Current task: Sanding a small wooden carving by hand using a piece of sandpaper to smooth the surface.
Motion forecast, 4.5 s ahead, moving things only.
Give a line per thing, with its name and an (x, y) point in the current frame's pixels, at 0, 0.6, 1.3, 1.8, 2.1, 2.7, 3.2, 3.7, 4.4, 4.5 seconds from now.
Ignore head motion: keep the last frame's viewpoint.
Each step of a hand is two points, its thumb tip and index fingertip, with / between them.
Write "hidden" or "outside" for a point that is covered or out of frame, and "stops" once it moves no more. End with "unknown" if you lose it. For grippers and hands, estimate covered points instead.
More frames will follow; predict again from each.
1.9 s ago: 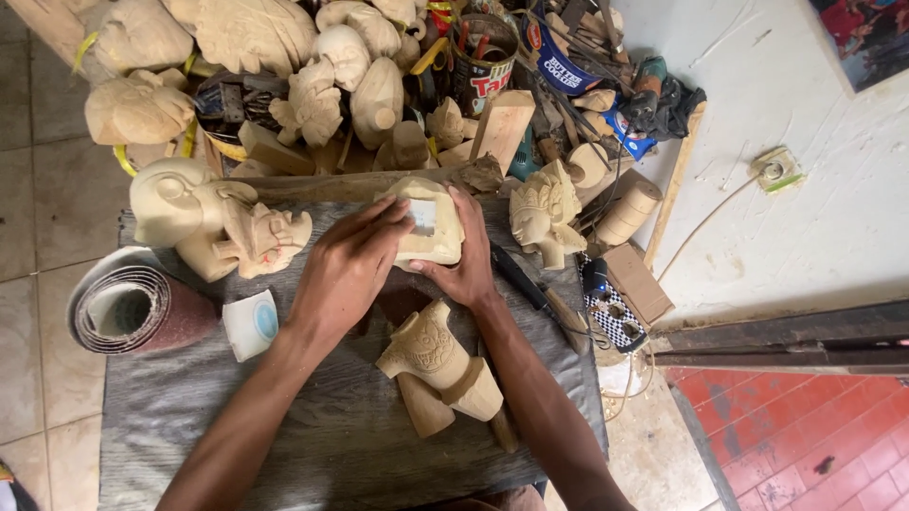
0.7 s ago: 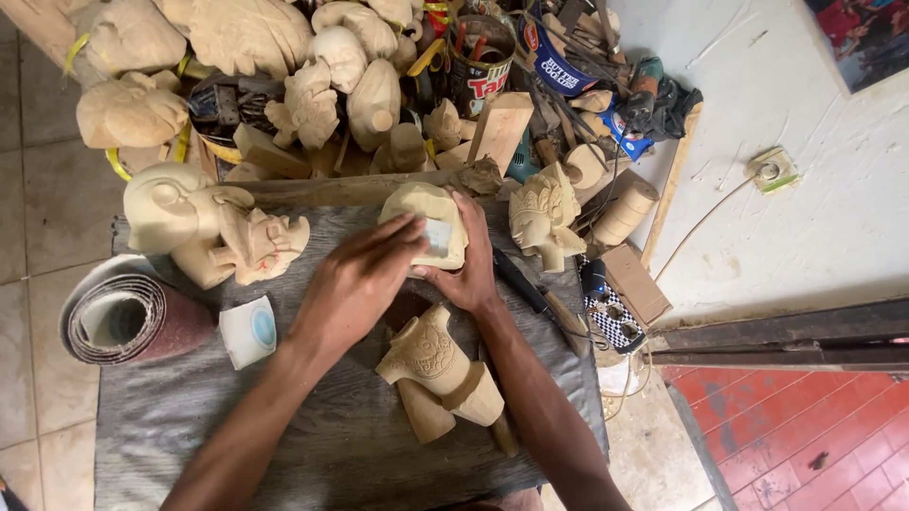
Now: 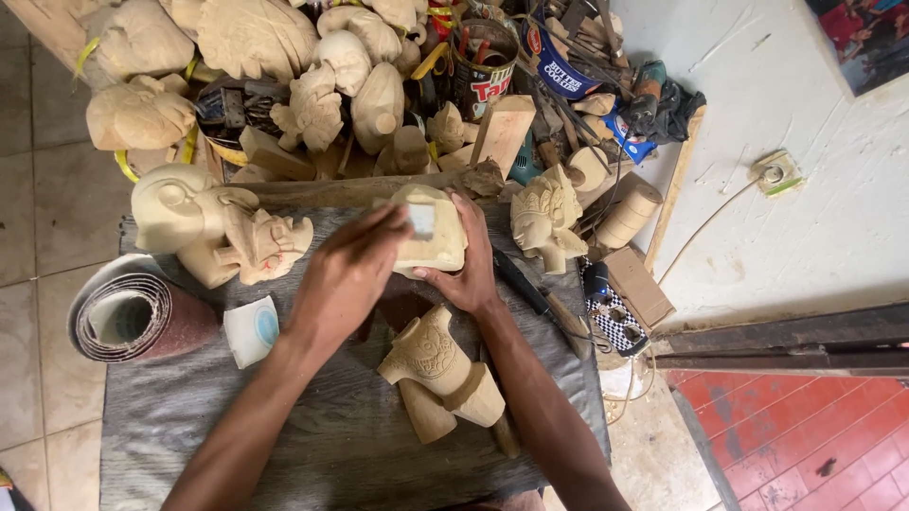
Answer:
small white sandpaper piece: (419, 220) (420, 223) (441, 247) (418, 220) (437, 245) (435, 240) (416, 219) (419, 222) (417, 221) (443, 245)
left hand: (391, 241)/(405, 233) (393, 240)/(409, 234) (405, 257)/(429, 254) (389, 243)/(410, 236) (404, 260)/(422, 255) (403, 258)/(421, 253) (388, 237)/(410, 230) (391, 238)/(414, 230) (385, 238)/(408, 231) (406, 263)/(426, 260)

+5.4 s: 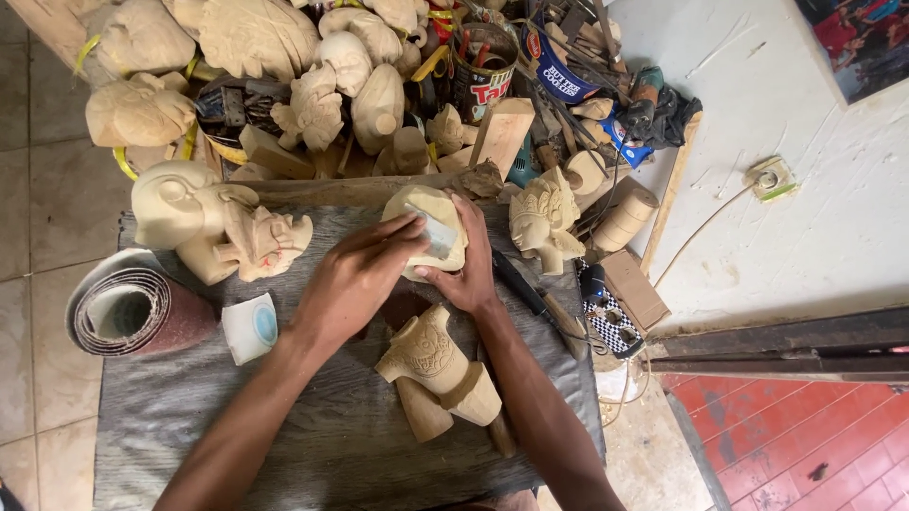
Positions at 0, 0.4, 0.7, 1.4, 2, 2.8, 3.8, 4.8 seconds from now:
pale wooden head carving: (426, 229) (428, 233) (430, 235) (422, 243) (419, 254) (415, 243) (405, 225) (400, 229)
small white sandpaper piece: (438, 234) (422, 220) (416, 214) (405, 210) (418, 232) (418, 227) (439, 220) (435, 211)
left hand: (403, 253)/(421, 248) (389, 237)/(406, 231) (402, 248)/(409, 226) (421, 265)/(401, 219) (438, 284)/(403, 227) (435, 283)/(386, 202) (422, 264)/(370, 189) (411, 267)/(373, 197)
right hand: (412, 268)/(453, 196) (412, 269)/(453, 199) (415, 268)/(454, 197) (442, 263)/(461, 194) (428, 280)/(433, 250) (414, 257)/(410, 226) (461, 245)/(449, 232) (446, 243)/(433, 222)

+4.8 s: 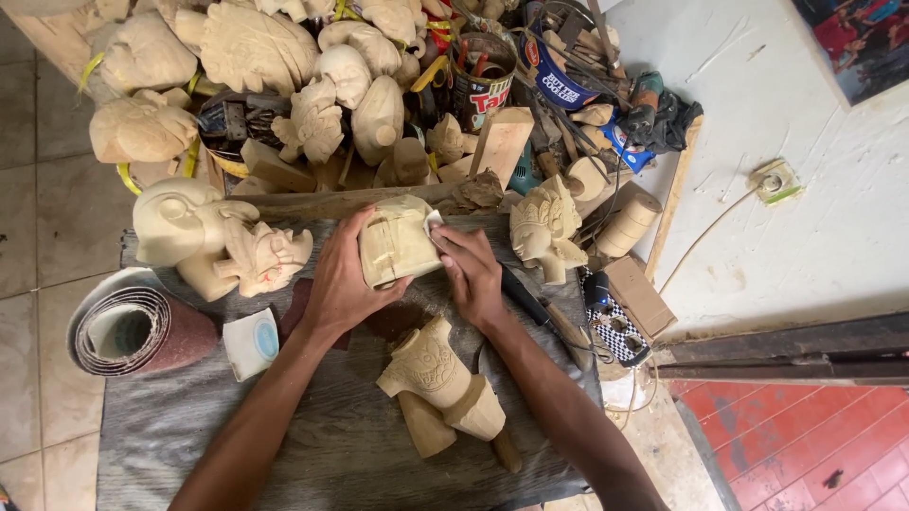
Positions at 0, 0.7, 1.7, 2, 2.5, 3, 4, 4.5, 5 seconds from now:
small white sandpaper piece: (433, 223) (435, 219) (433, 213) (430, 214) (434, 210) (418, 243) (420, 254) (430, 225) (434, 219)
right hand: (445, 255)/(432, 234) (455, 249)/(437, 229) (450, 239)/(434, 215) (446, 237)/(432, 214) (452, 236)/(434, 216) (438, 263)/(421, 252) (446, 274)/(425, 263) (455, 247)/(439, 238) (458, 236)/(448, 233)

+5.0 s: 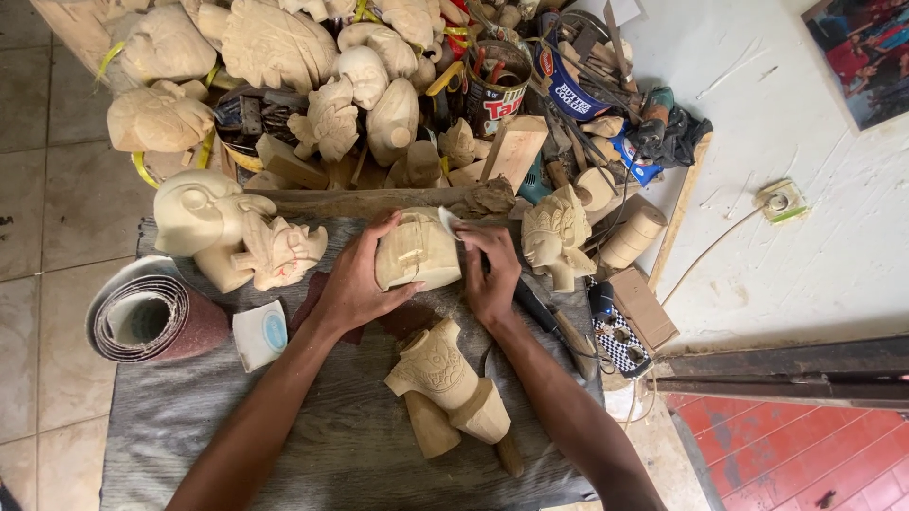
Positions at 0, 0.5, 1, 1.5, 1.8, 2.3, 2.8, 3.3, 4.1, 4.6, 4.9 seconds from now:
small white sandpaper piece: (449, 221) (432, 250) (429, 259) (434, 253) (437, 250) (442, 245) (447, 230) (443, 232) (434, 247) (437, 240) (432, 249)
right hand: (471, 240)/(462, 236) (417, 300)/(423, 252) (432, 284)/(417, 265) (451, 264)/(432, 242) (456, 262)/(435, 240) (460, 269)/(435, 253) (458, 256)/(439, 240) (452, 267)/(432, 258) (447, 279)/(428, 262) stops

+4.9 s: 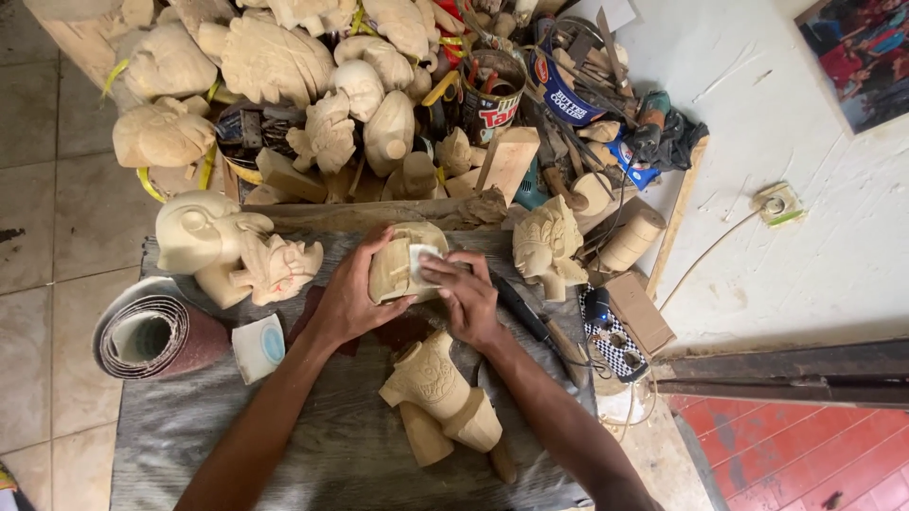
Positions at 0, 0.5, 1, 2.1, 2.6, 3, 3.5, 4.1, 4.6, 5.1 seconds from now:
small white sandpaper piece: (423, 264) (435, 244) (438, 246) (439, 243) (441, 241) (425, 266) (424, 267) (439, 242) (429, 252) (424, 258)
right hand: (437, 288)/(419, 274) (451, 276)/(428, 262) (453, 269)/(432, 256) (457, 262)/(438, 250) (458, 263)/(439, 250) (442, 293)/(422, 278) (439, 297)/(420, 279) (448, 270)/(432, 257) (449, 285)/(428, 269) (445, 287)/(425, 275)

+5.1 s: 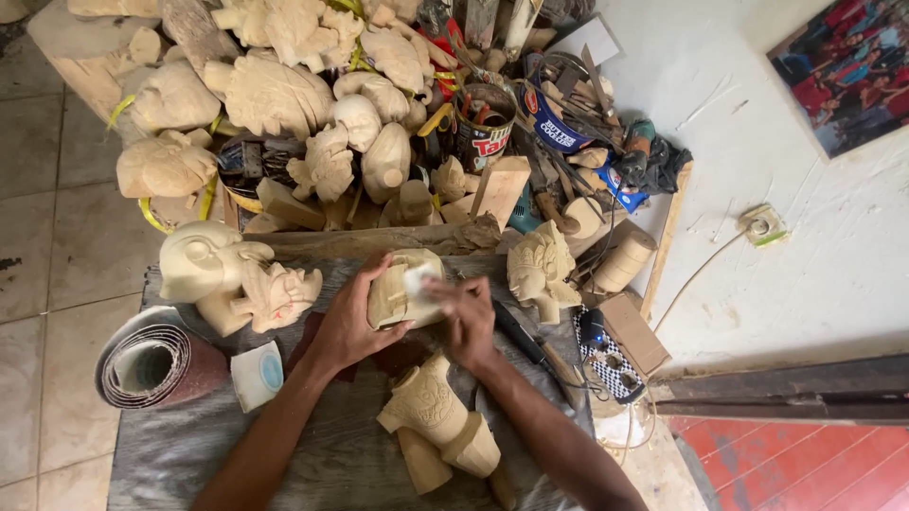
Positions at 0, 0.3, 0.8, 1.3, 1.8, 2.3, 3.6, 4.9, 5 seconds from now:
small white sandpaper piece: (420, 282) (431, 266) (421, 278) (417, 291) (416, 293) (416, 297) (415, 295) (418, 293) (433, 265)
right hand: (441, 311)/(422, 299) (447, 296)/(428, 283) (442, 308)/(422, 299) (439, 320)/(417, 305) (436, 322)/(414, 306) (431, 324)/(409, 308) (435, 323)/(414, 307) (438, 319)/(417, 304) (451, 289)/(433, 277)

